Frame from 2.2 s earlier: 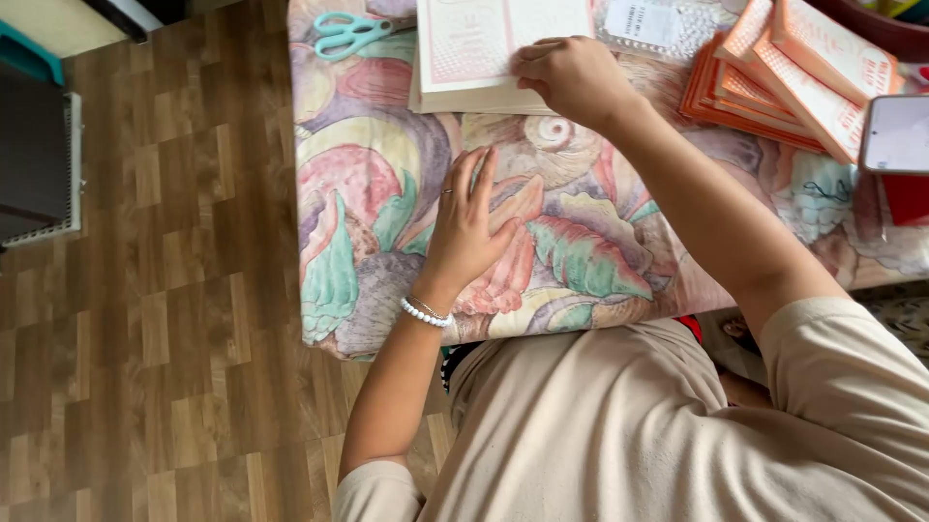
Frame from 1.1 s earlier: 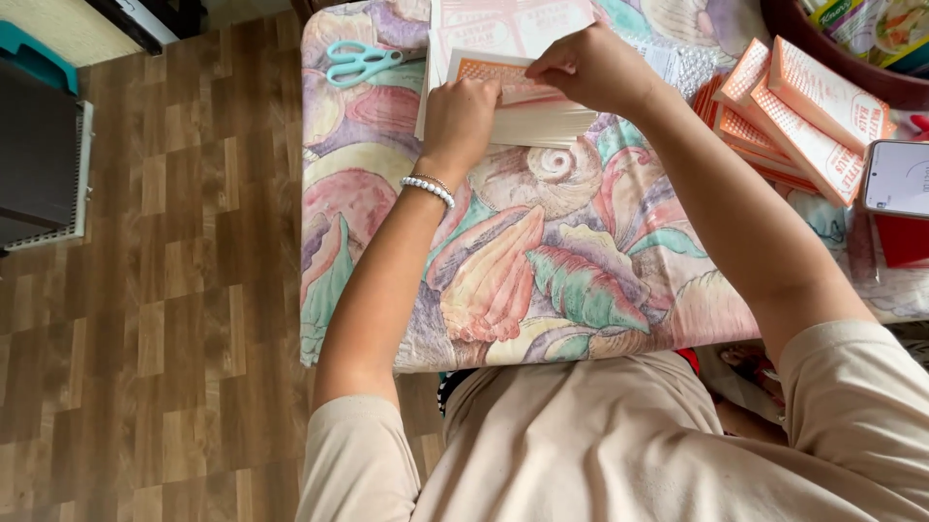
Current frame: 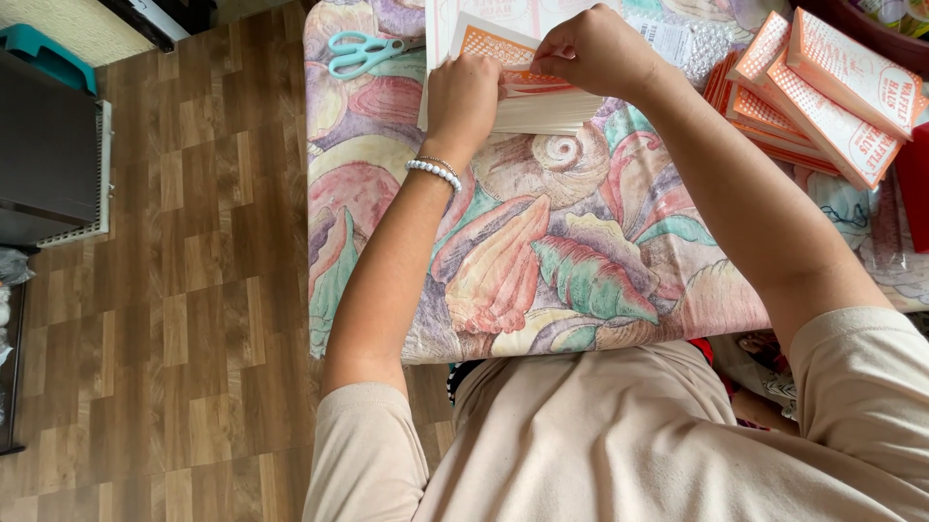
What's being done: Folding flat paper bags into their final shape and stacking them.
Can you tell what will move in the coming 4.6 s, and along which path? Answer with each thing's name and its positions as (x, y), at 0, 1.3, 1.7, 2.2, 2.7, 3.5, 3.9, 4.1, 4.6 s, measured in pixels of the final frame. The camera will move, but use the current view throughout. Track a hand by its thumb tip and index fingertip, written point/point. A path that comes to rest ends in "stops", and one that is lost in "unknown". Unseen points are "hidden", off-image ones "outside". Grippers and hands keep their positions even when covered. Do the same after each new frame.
white and orange printed waffle paper bag sheets: (511, 35) (580, 188) (574, 204) (579, 199) (583, 191) (584, 188) (583, 186) (583, 186) (569, 213)
left hand: (486, 86)/(484, 104) (527, 199)/(520, 184) (519, 200)/(499, 170) (503, 199)/(499, 182) (503, 195)/(500, 174) (502, 193)/(501, 178) (505, 192)/(501, 175) (503, 193)/(499, 175) (504, 172)/(520, 168)
right hand: (541, 62)/(536, 67) (618, 236)/(680, 178) (637, 183)/(652, 176) (637, 186)/(659, 164) (635, 188)/(660, 155) (634, 182)/(655, 155) stops

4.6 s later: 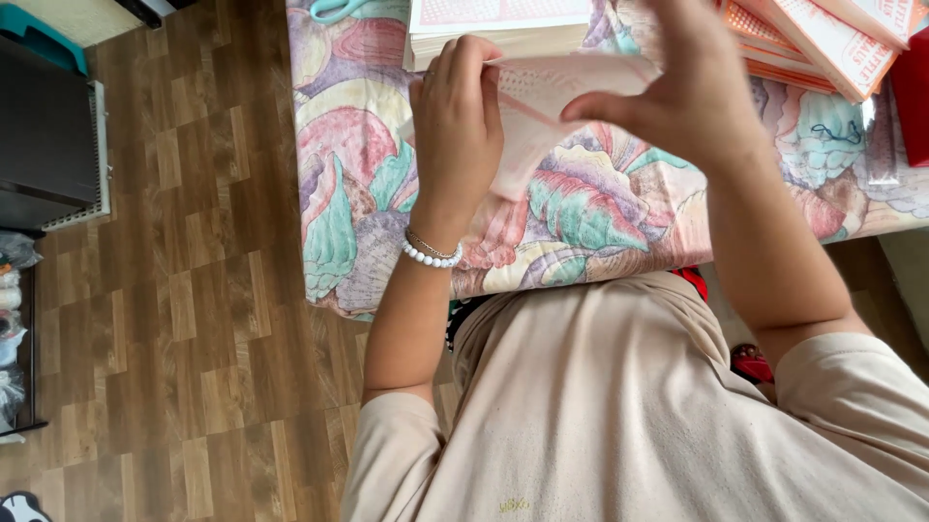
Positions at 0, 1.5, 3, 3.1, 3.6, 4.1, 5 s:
white and orange printed waffle paper bag sheets: (549, 116) (546, 114) (534, 142) (532, 134) stops
left hand: (481, 76)/(496, 69) (460, 125)/(466, 122) (439, 156)/(450, 175) (437, 151)/(447, 173) (449, 159)/(453, 178) (449, 158)/(456, 173) (452, 158)/(458, 158)

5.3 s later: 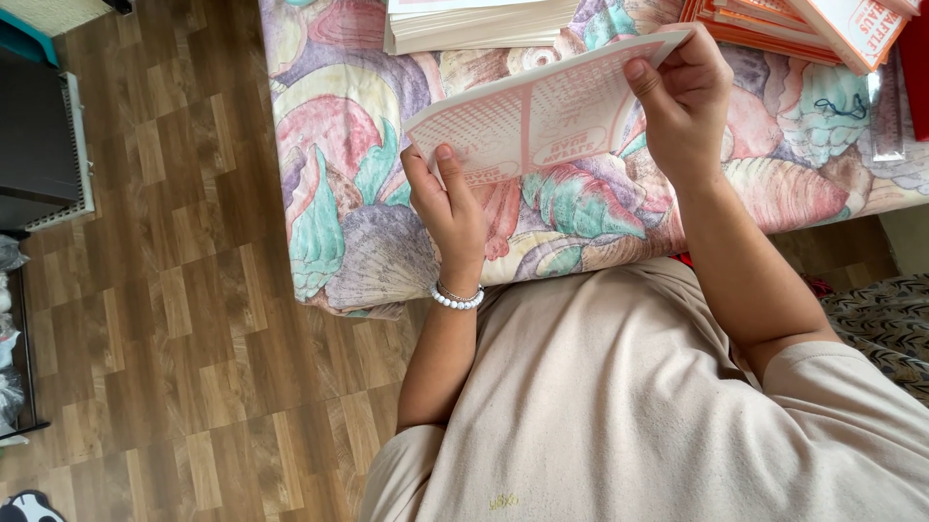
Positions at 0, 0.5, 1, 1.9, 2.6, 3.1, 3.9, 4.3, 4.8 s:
white and orange printed waffle paper bag sheets: (530, 123) (530, 123) (522, 125) (558, 189) (563, 190) stops
left hand: (439, 152)/(445, 153) (441, 154)/(446, 158) (438, 153)/(445, 166) (457, 145)/(458, 129) (462, 155)/(475, 134) (465, 154)/(490, 146) (473, 145)/(487, 149) (463, 146)/(468, 165) (469, 149)/(472, 157)
right hand: (627, 59)/(640, 56) (629, 59)/outside (558, 43)/(527, 60) (550, 100)/(541, 101) (594, 100)/(559, 109) (602, 121)/(557, 124) (592, 112)/(525, 130) (588, 116)/(520, 135) (585, 120)/(517, 135)

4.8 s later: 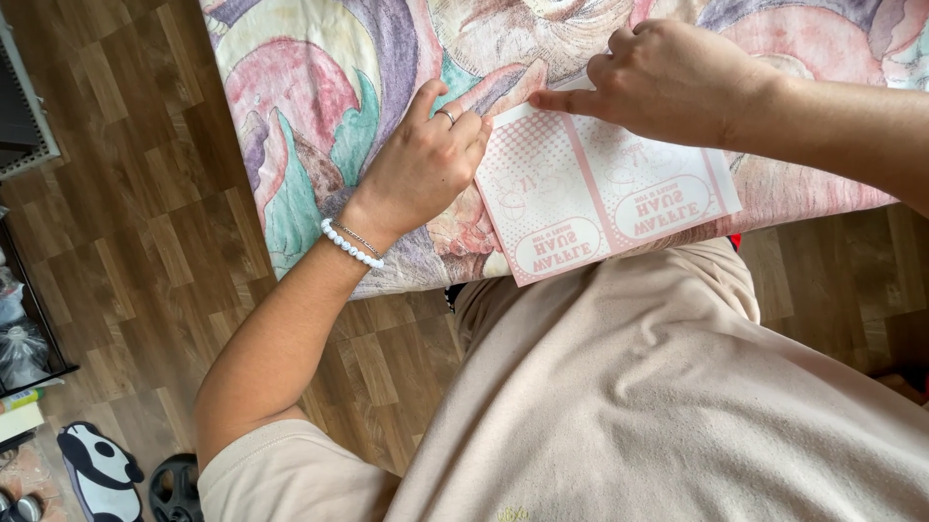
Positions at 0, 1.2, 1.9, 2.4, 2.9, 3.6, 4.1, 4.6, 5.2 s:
left hand: (474, 125)/(477, 133) (533, 165)/(536, 102) (538, 144)/(556, 92) (550, 144)/(576, 79) (555, 144)/(584, 77) (582, 115)/(596, 64) (577, 122)/(605, 69) (575, 121)/(606, 65) (594, 94)/(584, 77)
right hand: (626, 75)/(534, 95) (606, 92)/(594, 74) (633, 69)/(629, 63) (667, 54)/(651, 60) (664, 63)/(673, 81) (640, 78)/(620, 63) (672, 51)/(683, 64) (693, 55)/(665, 48) (788, 67)/outside

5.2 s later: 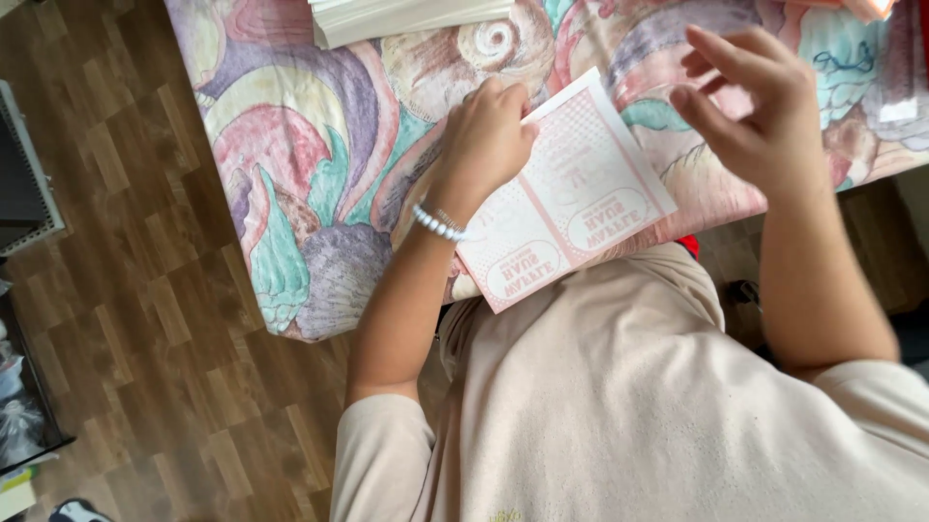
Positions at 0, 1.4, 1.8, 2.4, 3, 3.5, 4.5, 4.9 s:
white and orange printed waffle paper bag sheets: (540, 194) (517, 188) (517, 176) stops
left hand: (533, 128)/(522, 114) (426, 194)/(441, 228) (424, 181)/(410, 168) (428, 165)/(418, 157) (405, 133)/(397, 123) (405, 131)/(405, 105) (419, 172)/(420, 146) (423, 179)/(421, 147)
right hand: (677, 92)/(686, 31) (462, 123)/(506, 63) (418, 123)/(420, 104) (419, 128)/(412, 108) (418, 122)/(419, 125) (424, 118)/(422, 123) (421, 135)/(438, 128) (420, 133)/(448, 129)

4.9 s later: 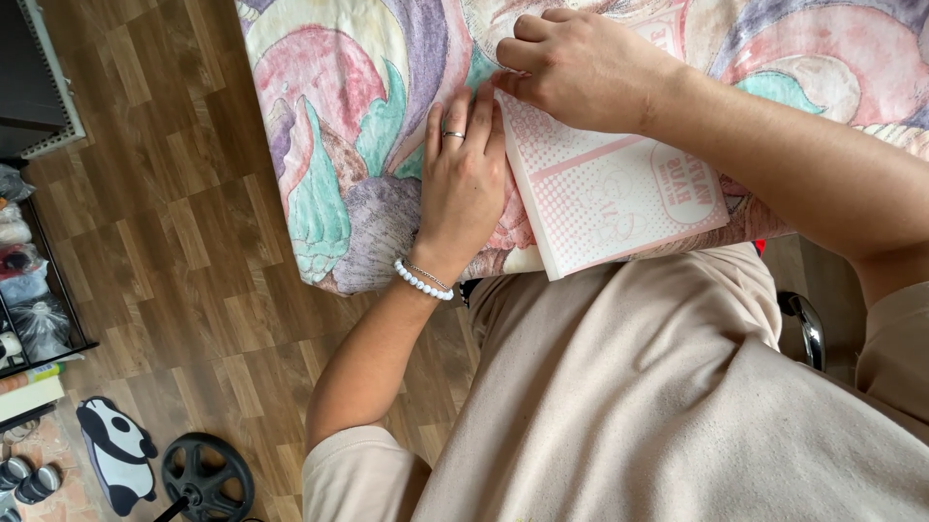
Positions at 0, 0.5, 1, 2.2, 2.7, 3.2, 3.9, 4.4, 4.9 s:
left hand: (494, 142)/(497, 103) (489, 135)/(500, 79) (488, 134)/(502, 80) (496, 132)/(509, 83) (491, 131)/(509, 80) (517, 123)/(526, 95) (518, 120)/(541, 66) (518, 122)/(544, 64) (519, 117)/(550, 56)
right hand: (499, 87)/(530, 85) (557, 57)/(585, 54) (569, 49)/(595, 57) (551, 72)/(561, 68) (555, 75)/(557, 66) (596, 36)/(628, 65) (613, 50)/(627, 72) (583, 56)/(606, 71) (582, 45)/(618, 69)

